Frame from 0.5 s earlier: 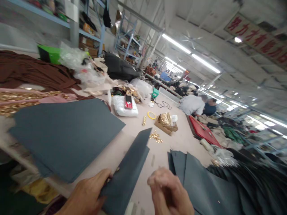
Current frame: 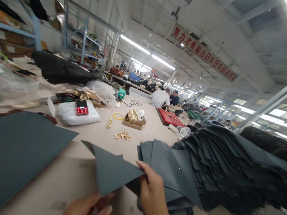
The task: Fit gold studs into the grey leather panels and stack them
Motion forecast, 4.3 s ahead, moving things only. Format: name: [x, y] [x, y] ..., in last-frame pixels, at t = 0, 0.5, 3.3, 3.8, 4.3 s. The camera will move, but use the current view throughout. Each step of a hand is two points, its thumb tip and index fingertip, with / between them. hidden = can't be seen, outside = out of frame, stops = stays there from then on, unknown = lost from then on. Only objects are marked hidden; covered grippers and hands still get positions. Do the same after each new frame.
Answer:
grey leather panel: [117, 172] [173, 172] hidden [125, 153] [125, 153]
grey leather panel: [29, 149] [29, 149] hidden outside [12, 195]
right hand: [139, 177]/[133, 165] [193, 172]/[193, 171] unknown

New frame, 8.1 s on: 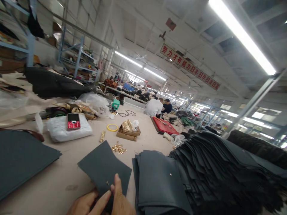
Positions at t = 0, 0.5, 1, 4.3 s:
grey leather panel: hidden [161, 172] [139, 161] [139, 161]
grey leather panel: [25, 158] [25, 158] [25, 158] outside

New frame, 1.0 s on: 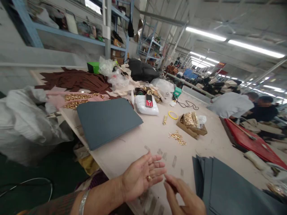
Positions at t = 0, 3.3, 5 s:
grey leather panel: [109, 119] [112, 156] hidden
left hand: [149, 152]/[160, 159] [91, 170]/[100, 167] unknown
right hand: [168, 187]/[165, 178] [122, 172]/[120, 176] [169, 135]/[168, 137]

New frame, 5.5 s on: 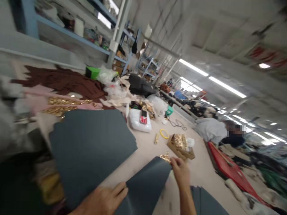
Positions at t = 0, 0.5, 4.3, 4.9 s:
grey leather panel: [92, 149] [92, 149] [92, 149] [98, 154]
right hand: [168, 158]/[166, 162] [127, 190]/[124, 198] unknown

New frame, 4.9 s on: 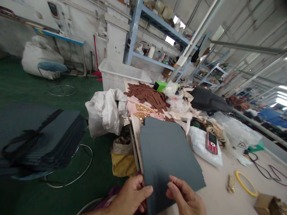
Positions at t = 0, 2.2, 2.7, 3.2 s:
grey leather panel: [168, 164] hidden outside outside
right hand: [171, 183]/[169, 179] outside outside outside

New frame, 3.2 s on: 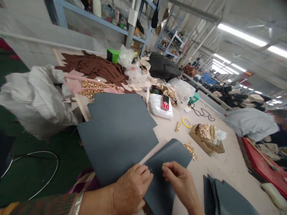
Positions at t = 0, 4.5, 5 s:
strip of gold studs: [178, 126] hidden [158, 120]

